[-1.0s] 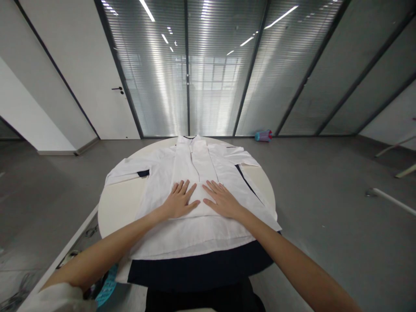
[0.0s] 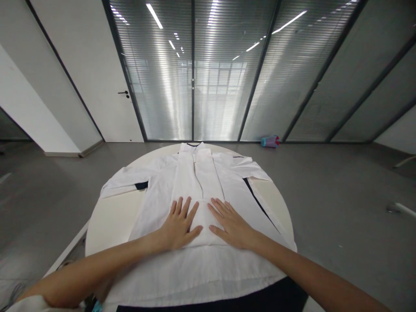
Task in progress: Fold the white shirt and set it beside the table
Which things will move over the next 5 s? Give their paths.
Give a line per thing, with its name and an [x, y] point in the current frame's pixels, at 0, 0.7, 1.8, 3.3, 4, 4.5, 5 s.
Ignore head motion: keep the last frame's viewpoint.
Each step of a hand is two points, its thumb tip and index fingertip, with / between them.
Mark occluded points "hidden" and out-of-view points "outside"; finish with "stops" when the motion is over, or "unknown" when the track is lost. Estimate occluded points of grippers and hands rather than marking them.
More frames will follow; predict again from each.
white folded shirt: [202, 198] [201, 198] [201, 198] [202, 205] stops
left hand: [199, 229]/[198, 204] [198, 158]/[195, 155] [201, 149]/[196, 143] [202, 190]/[202, 186] [185, 186]/[180, 177] [185, 194]/[184, 188] [182, 192]/[180, 185]
right hand: [209, 228]/[207, 205] [210, 228]/[207, 206] [189, 170]/[189, 167] unknown

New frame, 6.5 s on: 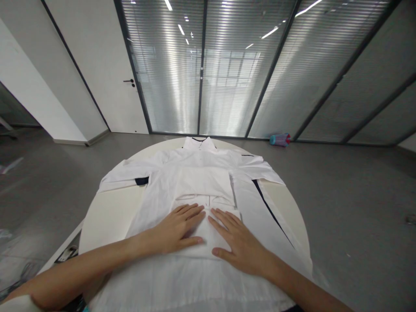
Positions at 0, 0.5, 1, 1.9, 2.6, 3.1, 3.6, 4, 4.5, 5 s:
white folded shirt: [205, 211] [207, 212] [208, 212] [207, 210] [206, 209] [206, 209] [206, 209] [206, 218] [205, 219] [204, 226]
left hand: [201, 238]/[208, 212] [207, 208]/[207, 189] [207, 207]/[208, 193] [215, 223]/[220, 198] [225, 216]/[232, 207] [224, 211]/[233, 212] [220, 215]/[231, 208] [218, 214]/[228, 209] [209, 224]/[220, 210] [189, 239]/[193, 231]
right hand: [214, 245]/[208, 217] [220, 198]/[212, 191] [219, 198]/[217, 198] [206, 173]/[205, 167] [205, 168]/[204, 163] [204, 170]/[203, 164] [207, 169]/[205, 163] [207, 184]/[206, 182] [206, 188]/[204, 182] [236, 241]/[220, 232]

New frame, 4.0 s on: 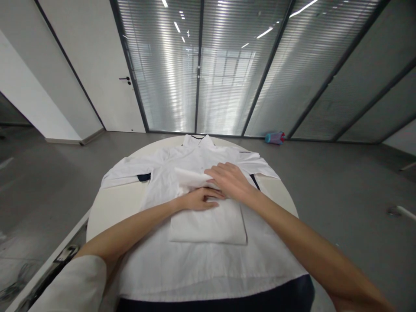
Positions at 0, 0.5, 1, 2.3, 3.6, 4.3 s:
white folded shirt: [208, 210] [207, 210] [207, 216] [201, 220] [208, 217] [207, 218]
left hand: [219, 206]/[228, 201] [211, 215]/[220, 202] [193, 228]/[196, 222] [197, 244]/[211, 228] [193, 221]/[196, 197] [215, 255]/[227, 234]
right hand: [208, 178]/[207, 176] [208, 181]/[206, 176] [237, 228]/[222, 220] [205, 224]/[202, 202] [212, 202]/[214, 190] [200, 194]/[200, 193]

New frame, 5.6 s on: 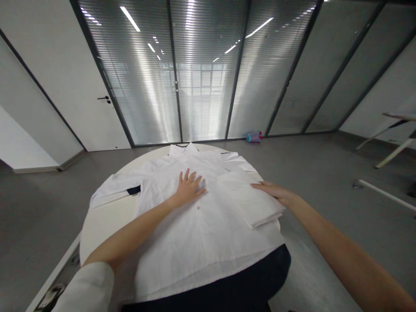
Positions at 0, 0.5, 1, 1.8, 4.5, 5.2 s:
white folded shirt: [250, 199] [242, 198] [265, 184] [258, 186] [253, 183] [253, 183]
white button-up collared shirt: [198, 210] [198, 210] [198, 210] [198, 210] [198, 210] [182, 196]
left hand: [205, 190]/[202, 179] [191, 185]/[188, 175] [189, 185]/[187, 175] [188, 185]/[185, 174] [154, 180]/[150, 171] [150, 183]/[148, 174]
right hand: [248, 185]/[248, 186] [241, 186]/[242, 188] [265, 178]/[268, 181] [248, 177]/[258, 168] [211, 158]/[215, 154] [229, 159]/[230, 156]

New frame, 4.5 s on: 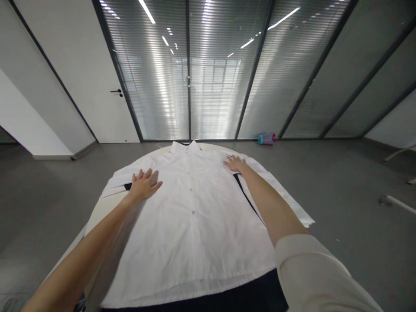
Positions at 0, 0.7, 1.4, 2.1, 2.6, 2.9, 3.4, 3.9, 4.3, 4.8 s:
left hand: [161, 181]/[158, 171] [158, 184]/[156, 174] [158, 184]/[155, 174] [158, 184]/[155, 174] [158, 184]/[155, 174] [158, 184]/[156, 174] [170, 210]/[173, 199] [171, 251]/[178, 224] [167, 249]/[175, 222] [161, 245]/[167, 220]
right hand: [222, 161]/[227, 157] [243, 164]/[243, 161] [236, 154]/[237, 153] [226, 161]/[235, 156] [222, 166]/[231, 160] [216, 165]/[225, 158] [204, 214]/[206, 195] [227, 245]/[222, 217] [241, 255]/[235, 227] [242, 256]/[235, 229]

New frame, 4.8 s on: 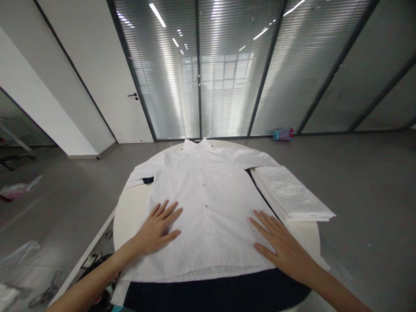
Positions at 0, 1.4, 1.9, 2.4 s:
left hand: [177, 230]/[182, 209] [175, 187]/[174, 177] stops
right hand: [254, 245]/[248, 220] [236, 157]/[237, 155] unknown

